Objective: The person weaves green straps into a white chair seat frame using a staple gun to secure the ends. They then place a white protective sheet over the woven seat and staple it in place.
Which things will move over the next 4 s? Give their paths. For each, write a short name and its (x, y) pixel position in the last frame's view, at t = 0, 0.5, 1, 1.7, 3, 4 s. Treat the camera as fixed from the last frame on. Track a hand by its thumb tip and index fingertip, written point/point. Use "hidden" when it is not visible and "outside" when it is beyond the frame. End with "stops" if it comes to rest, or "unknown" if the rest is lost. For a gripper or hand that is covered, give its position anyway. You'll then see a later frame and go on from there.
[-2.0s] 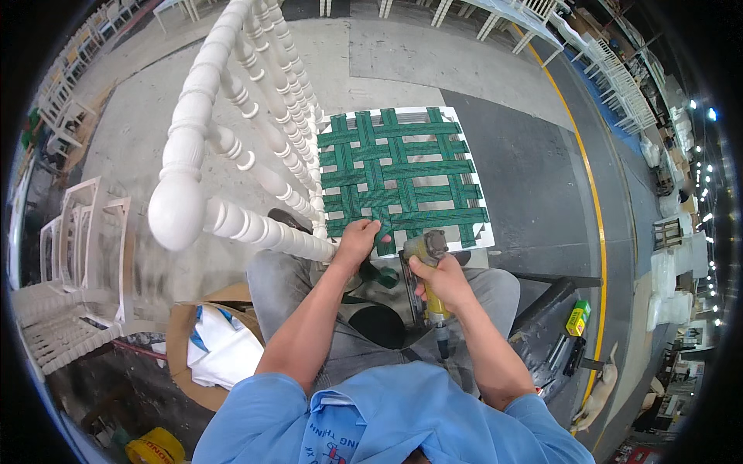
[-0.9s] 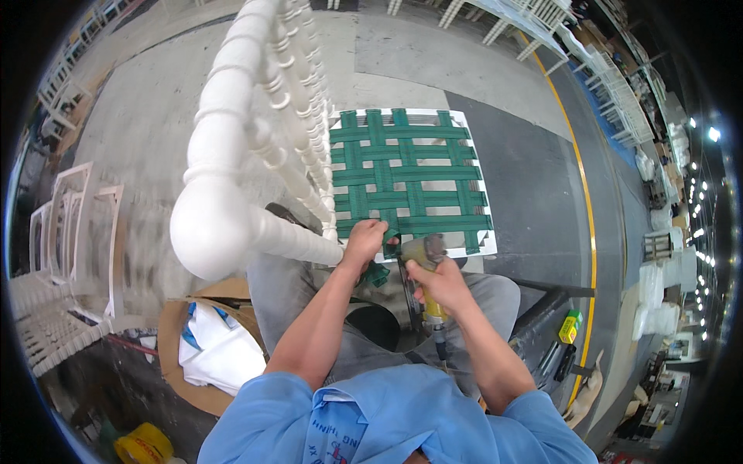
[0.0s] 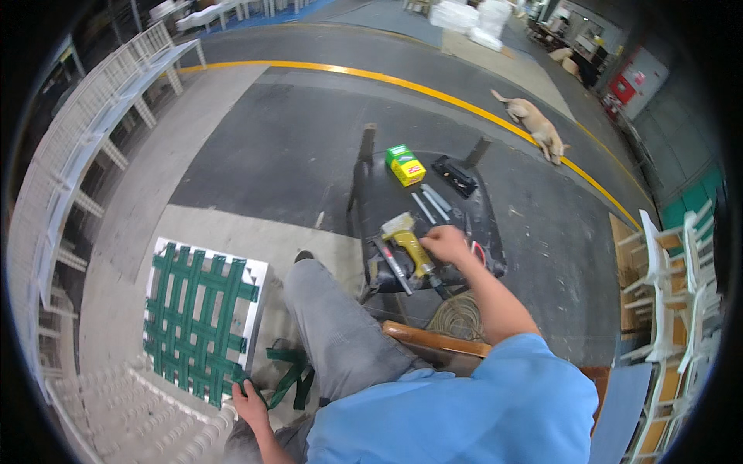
red-and-white-handled scissors: (475, 246) (478, 248) (254, 343) (261, 293) (451, 257) (451, 257)
long green webbing strap: (250, 385) (254, 398) (237, 395) (248, 381) (263, 370) (274, 355)
left hand: (246, 379)/(242, 379) (233, 391)/(238, 381) (215, 385)/(222, 375) (242, 377)/(247, 368) (268, 371)/(262, 355) (253, 350)/(260, 344)
right hand: (420, 242)/(428, 242) (475, 255)/(477, 236) (275, 342)/(255, 323) (258, 296)/(251, 268) (296, 304)/(298, 308) (274, 352)/(280, 351)

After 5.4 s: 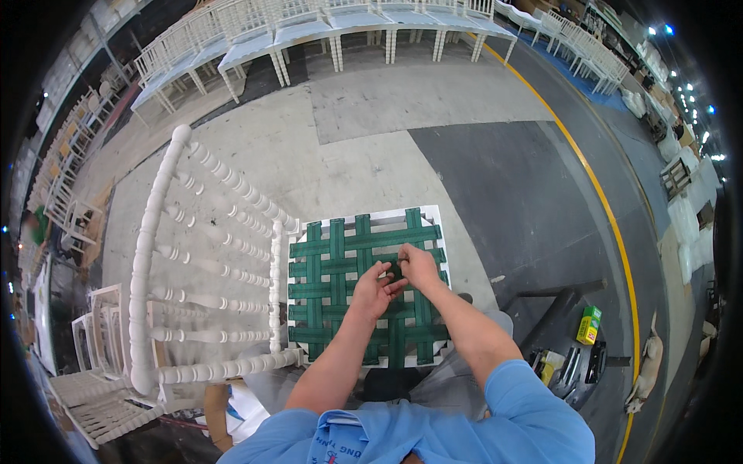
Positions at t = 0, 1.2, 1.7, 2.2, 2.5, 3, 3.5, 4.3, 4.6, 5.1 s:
yellow pneumatic staple gun: (548, 367) (548, 367) (548, 367) (548, 367) (548, 367) hidden hidden (541, 367) (521, 289) (406, 212)
long green webbing strap: (395, 278) (396, 275) (393, 256) (393, 251) (385, 252) (389, 252) (389, 263) stops
left hand: (380, 262)/(390, 263) (386, 316)/(386, 310) (385, 238)/(381, 235) (388, 235)/(387, 236) (379, 235)/(374, 229) (390, 237)/(386, 218) (388, 235)/(383, 217) (383, 223)/(381, 207) (387, 226)/(385, 209) (389, 225)/(388, 207)
right hand: (402, 259)/(403, 253) (398, 231)/(398, 235) (399, 232)/(396, 231) (397, 235)/(397, 227) (389, 230)/(389, 226) (388, 215)/(389, 214) (436, 208)/(436, 203) (540, 368)/(549, 355) (508, 275)/(510, 264) (390, 194)/(397, 201)

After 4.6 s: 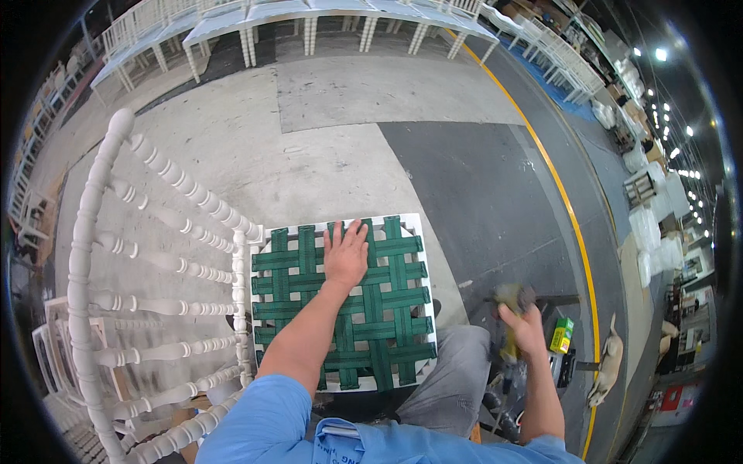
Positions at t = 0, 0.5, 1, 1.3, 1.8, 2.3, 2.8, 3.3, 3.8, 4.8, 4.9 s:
yellow pneumatic staple gun: (512, 325) (390, 234) (386, 237) (383, 237) (382, 240) (405, 247) (534, 361) (523, 401) stops
long green webbing strap: (371, 284) (373, 284) (372, 286) (372, 286) (371, 287) (373, 292) (373, 292) (368, 350) (377, 353) (371, 356) (371, 357)
left hand: (366, 244)/(364, 224) (369, 244)/(368, 223) (367, 244)/(366, 228) (363, 245)/(364, 235) (362, 245)/(362, 239) (353, 238)/(353, 231) (355, 362)/(362, 369) (351, 347)/(350, 340) (386, 364)/(366, 343) (364, 360)/(376, 363) (363, 359)/(375, 361)
right hand: (500, 309)/(501, 296) (376, 213)/(382, 219) (372, 218)/(378, 224) (369, 218)/(373, 224) (368, 221)/(374, 227) (393, 221)/(398, 224) (538, 338)/(531, 342) (538, 364)/(540, 364) (467, 367)/(466, 355) (353, 369)/(358, 369) (353, 368)/(358, 368)

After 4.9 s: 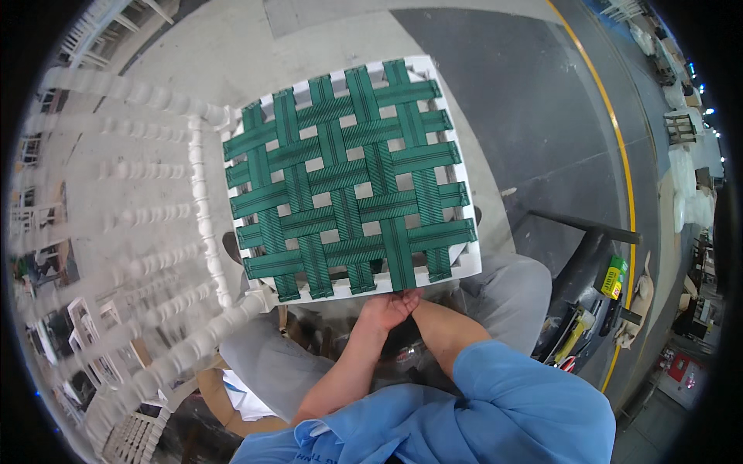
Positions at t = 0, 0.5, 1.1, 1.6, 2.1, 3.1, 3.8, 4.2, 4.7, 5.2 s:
yellow pneumatic staple gun: (572, 336) (572, 336) (572, 336) (582, 333) (509, 340) (426, 322) (481, 344) (451, 327) (436, 318) (421, 331)
long green webbing strap: (401, 267) (402, 298) hidden hidden hidden hidden (408, 275) (378, 271) (375, 264) (372, 266)
right hand: (381, 279)/(387, 278) (385, 273)/(394, 267) (469, 318)/(465, 305) (572, 334)/(578, 326) (507, 312)/(507, 297) (407, 299)/(414, 300) (471, 303)/(468, 297) (432, 291)/(435, 294) (418, 287)/(422, 287) (406, 295)/(411, 291)

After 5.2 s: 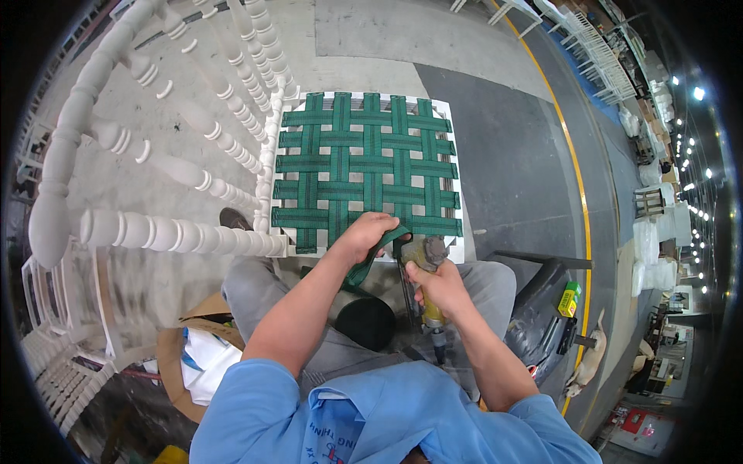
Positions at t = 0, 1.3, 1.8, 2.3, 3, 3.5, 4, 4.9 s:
white spindle-back chair with woven seat: (322, 172) (322, 172) (322, 172) (322, 172) (322, 172) (337, 151) (310, 187) (306, 181)
yellow pneumatic staple gun: (426, 283) (533, 333) stops
red-and-white-handled scissors: (534, 369) (524, 374) (470, 290) (429, 262) (536, 364) stops
long green webbing strap: (381, 244) (385, 285) (383, 271) (391, 277) (414, 260) (392, 312) (395, 300) (392, 224)
left hand: (398, 218)/(404, 228) (393, 275)/(396, 277) (390, 245)/(395, 243) (393, 266)/(400, 255) (414, 264)/(418, 238) (382, 323)/(392, 298) (387, 301)/(397, 268) (360, 187)/(351, 188)
right hand: (410, 265)/(411, 266) (523, 377)/(531, 370) (471, 309)/(483, 277) (433, 274)/(430, 251) (536, 364)/(546, 361) (453, 204)/(455, 206) (434, 251)/(437, 234) (440, 254)/(444, 249)

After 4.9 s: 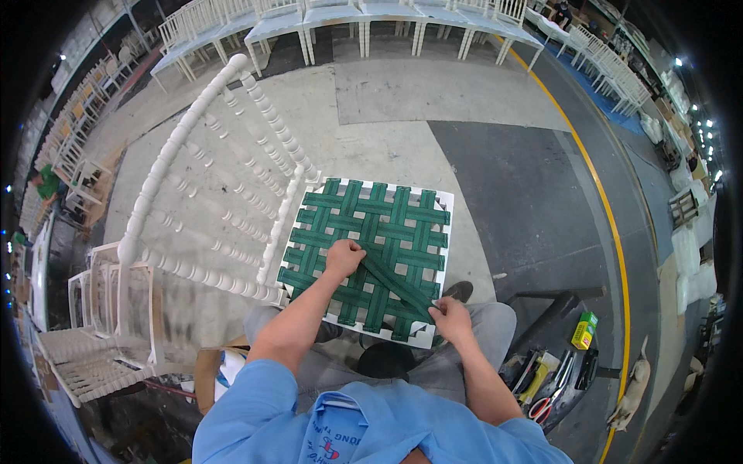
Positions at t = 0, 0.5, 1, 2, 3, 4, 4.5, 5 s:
yellow pneumatic staple gun: (535, 375) (535, 375) (535, 375) hidden hidden hidden (534, 368) (538, 277)
long green webbing strap: (392, 281) (363, 253) (368, 252) (340, 242) (339, 219) (349, 229) (350, 243) (349, 221)
left hand: (366, 251)/(360, 251) (356, 241)/(351, 245) (353, 233)/(349, 240) (329, 235)/(335, 237) (324, 217)/(320, 208) (328, 210)/(322, 198) (322, 198)/(317, 184) (333, 205)/(324, 188)
right hand: (434, 305)/(439, 300) (372, 243)/(359, 258) (375, 241)/(361, 254) (348, 234)/(345, 227) (338, 207)/(340, 204) (434, 195)/(432, 196) (529, 369)/(535, 373) (530, 272)/(539, 256)

